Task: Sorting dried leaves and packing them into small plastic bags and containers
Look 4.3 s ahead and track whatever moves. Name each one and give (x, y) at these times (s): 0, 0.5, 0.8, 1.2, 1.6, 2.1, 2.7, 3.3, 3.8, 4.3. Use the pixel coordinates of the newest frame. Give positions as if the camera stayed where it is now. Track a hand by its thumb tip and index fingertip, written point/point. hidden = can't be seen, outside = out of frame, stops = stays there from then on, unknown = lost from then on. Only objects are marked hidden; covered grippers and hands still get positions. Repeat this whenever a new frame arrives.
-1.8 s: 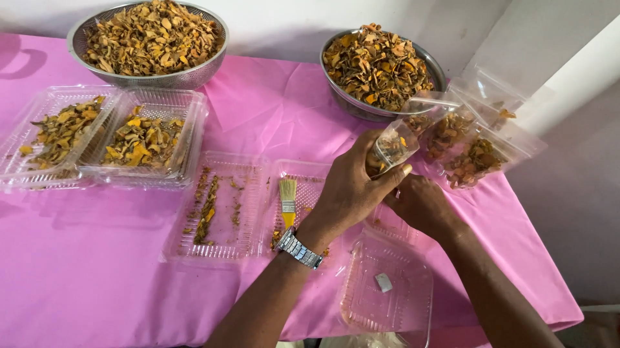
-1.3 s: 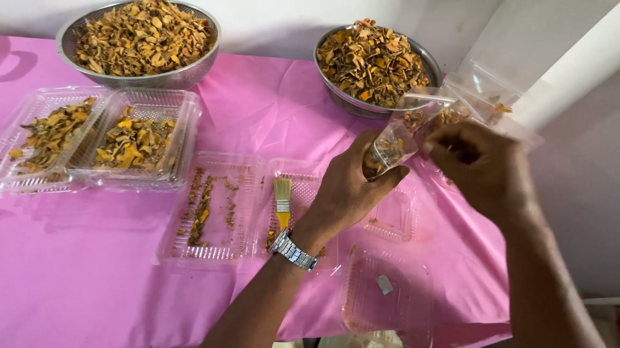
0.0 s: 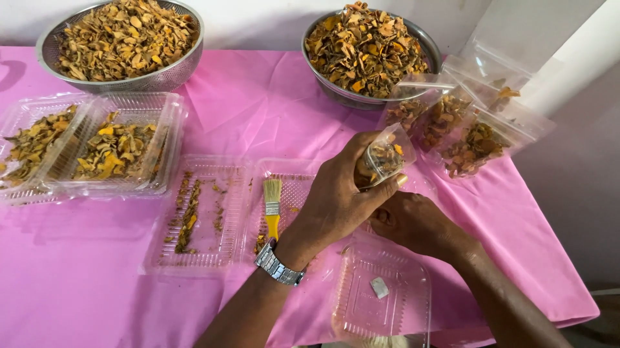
small zip bag of dried leaves: (384, 159) (387, 162) (384, 161) (370, 143) (373, 143) (370, 141) (372, 142) (368, 140) (387, 161) (363, 136)
empty clear clamshell container with white label: (384, 262) (384, 262) (384, 262) (384, 262) (399, 264) (407, 263) (411, 266) (395, 250) stops
small dried leaf piece: hidden hidden hidden (344, 249) (344, 249) (342, 252) (348, 248) (371, 209) (404, 153) hidden
left hand: (402, 183)/(391, 136) (407, 188)/(397, 147) (403, 183)/(394, 144) (389, 165)/(374, 122) (390, 165)/(376, 121) (388, 163)/(373, 121) (390, 164)/(375, 122) (387, 160)/(372, 124) (407, 184)/(403, 138) (387, 160)/(376, 113)
right hand: (374, 223)/(378, 212) (431, 137)/(431, 135) (422, 137)/(421, 129) (384, 244)/(376, 229) (377, 251)/(362, 240) (343, 251)/(351, 249) (346, 250)/(355, 245) (382, 222)/(378, 220) (415, 144)/(410, 139) (425, 204)/(436, 184)

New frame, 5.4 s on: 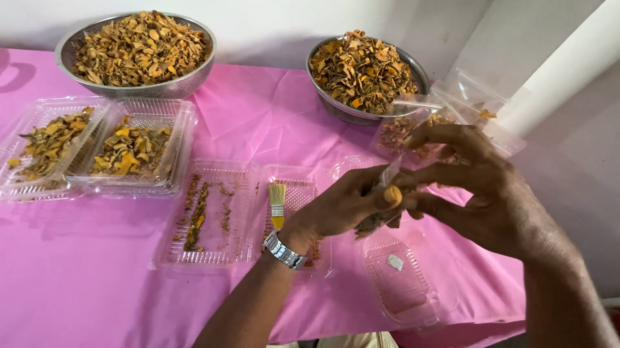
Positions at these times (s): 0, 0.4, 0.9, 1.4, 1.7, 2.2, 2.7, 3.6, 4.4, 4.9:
small zip bag of dried leaves: (380, 205) (366, 211) (384, 180) (385, 178) (391, 176) (380, 181) (375, 176) (372, 191) (387, 195) (454, 157)
left hand: (398, 195)/(427, 178) (392, 183)/(415, 185) (412, 201)/(404, 179) (411, 199)/(399, 174) (413, 196)/(399, 184) (396, 169)/(391, 171) (392, 166)/(388, 161) (376, 159)/(370, 165) (389, 171)/(383, 171) (385, 161)/(384, 146)
right hand: (413, 196)/(401, 174) (387, 224)/(371, 215) (404, 174)/(405, 162) (407, 177)/(411, 162) (410, 174)/(411, 165) (403, 169)/(395, 158) (396, 168)/(395, 164) (396, 174)/(399, 177) (417, 180)/(414, 180) (489, 156)/(489, 145)

